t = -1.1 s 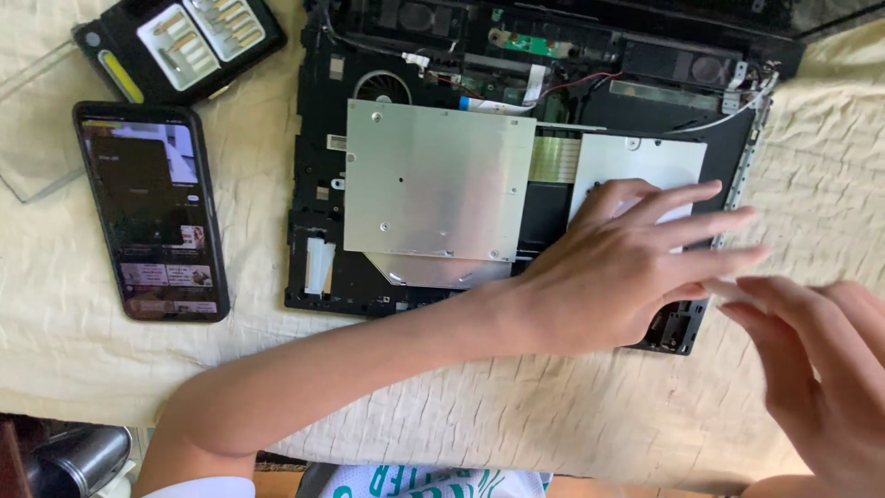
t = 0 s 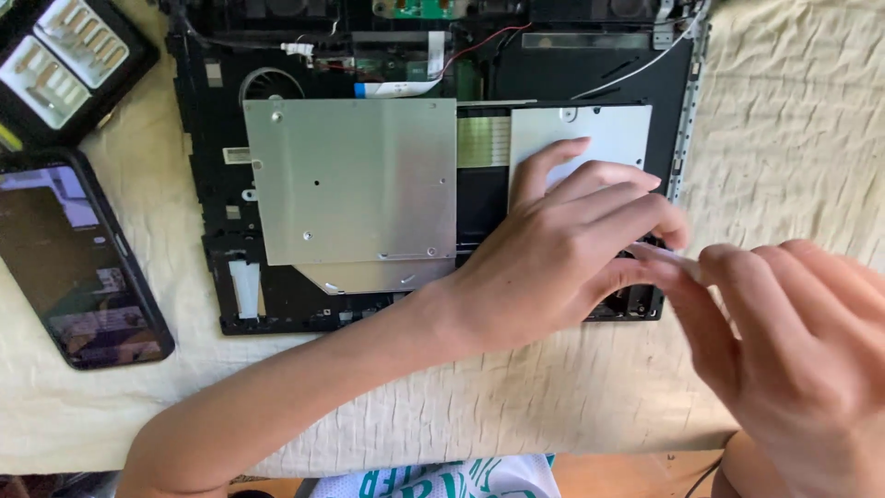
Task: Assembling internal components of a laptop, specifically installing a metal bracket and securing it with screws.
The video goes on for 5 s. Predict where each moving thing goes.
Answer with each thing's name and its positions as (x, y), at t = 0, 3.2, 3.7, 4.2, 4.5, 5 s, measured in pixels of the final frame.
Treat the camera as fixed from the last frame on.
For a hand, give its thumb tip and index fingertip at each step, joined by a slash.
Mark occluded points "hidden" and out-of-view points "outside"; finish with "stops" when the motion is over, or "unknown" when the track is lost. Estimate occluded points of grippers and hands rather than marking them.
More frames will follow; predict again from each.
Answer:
silver metal drive bracket assembly: (445, 191) (744, 260) (819, 215) outside stops
slim silver screwdriver: (675, 263) hidden hidden outside outside (369, 275)
left hand: (664, 276)/(672, 244) (760, 161)/(750, 166) (753, 218)/(737, 144) (840, 470)/(766, 335) (418, 320)/(453, 278) (250, 257)/(263, 236)

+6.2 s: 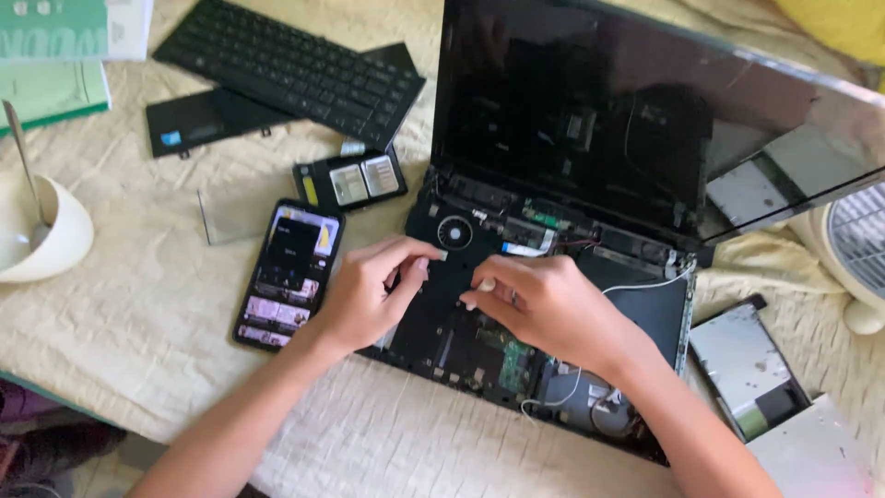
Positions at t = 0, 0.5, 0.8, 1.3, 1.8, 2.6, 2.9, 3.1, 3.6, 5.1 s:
slim silver screwdriver: (481, 290) (464, 284) (465, 283) (470, 281) (470, 284) (470, 289) (460, 285) (470, 283) (465, 283) (465, 290)
left hand: (421, 266)/(437, 259) (430, 276)/(443, 271) (434, 285)/(447, 277) (435, 287)/(448, 285) (430, 291)/(445, 279) (460, 293)/(464, 291) (461, 299)/(470, 288) (471, 292)/(467, 286) (470, 298)/(466, 283) (472, 301)/(467, 275)
right hand: (474, 297)/(481, 287) (460, 290)/(473, 284) (461, 286)/(469, 279) (472, 279)/(475, 274) (453, 276)/(449, 269) (460, 279)/(491, 299) (496, 301)/(457, 284) (456, 285)/(489, 273) (451, 300)/(453, 265) (459, 310)/(456, 274)

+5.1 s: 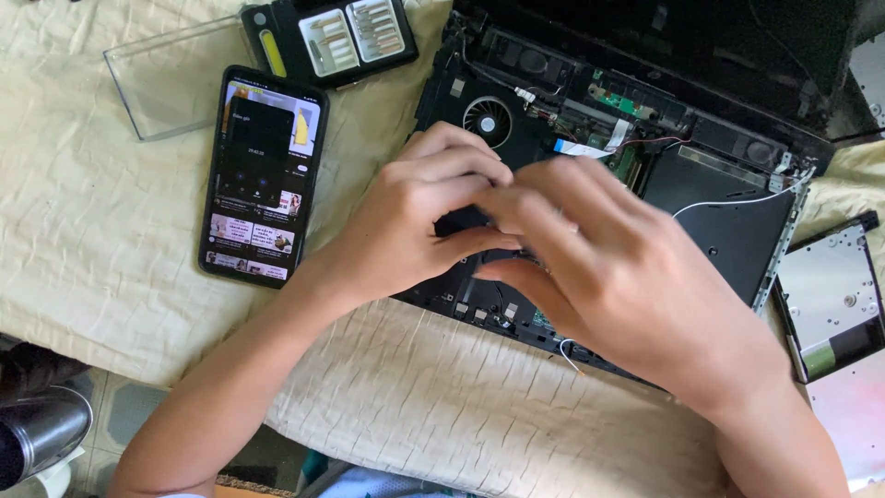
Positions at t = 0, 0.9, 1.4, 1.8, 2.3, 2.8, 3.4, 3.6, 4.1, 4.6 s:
slim silver screwdriver: (503, 225) (484, 183) (464, 154) (462, 151) (464, 151) (468, 156) hidden hidden hidden hidden
left hand: (508, 237)/(506, 200) (495, 202)/(495, 177) (468, 177)/(474, 152) (468, 169)/(473, 147) (472, 187)/(455, 157) (455, 182)/(457, 157) (470, 190)/(449, 172) (453, 192)/(475, 156) (462, 179)/(432, 171) (453, 193)/(440, 203)
right hand: (492, 257)/(497, 206) (488, 185)/(483, 178) (469, 156)/(468, 148) (466, 155)/(462, 144) (449, 147)/(482, 164) (452, 141)/(497, 162) (448, 150)/(479, 174) (467, 171)/(439, 151) (460, 171)/(449, 158) (443, 152)/(476, 176)

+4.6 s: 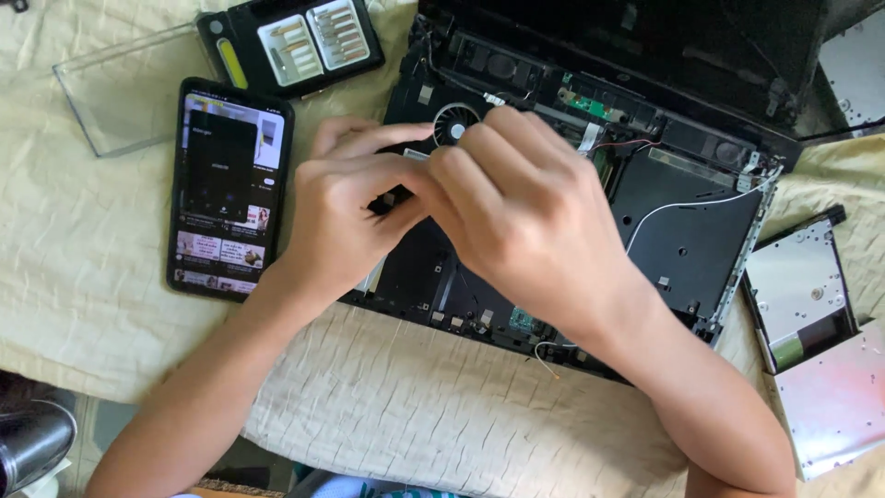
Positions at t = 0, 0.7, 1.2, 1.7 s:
slim silver screwdriver: hidden (438, 165) (433, 188) (435, 188)
left hand: (433, 198)/(419, 208) (448, 197)/(439, 178) stops
right hand: (415, 159)/(448, 182) (439, 159)/(464, 189) (405, 195)/(453, 195) (412, 169)/(453, 169)

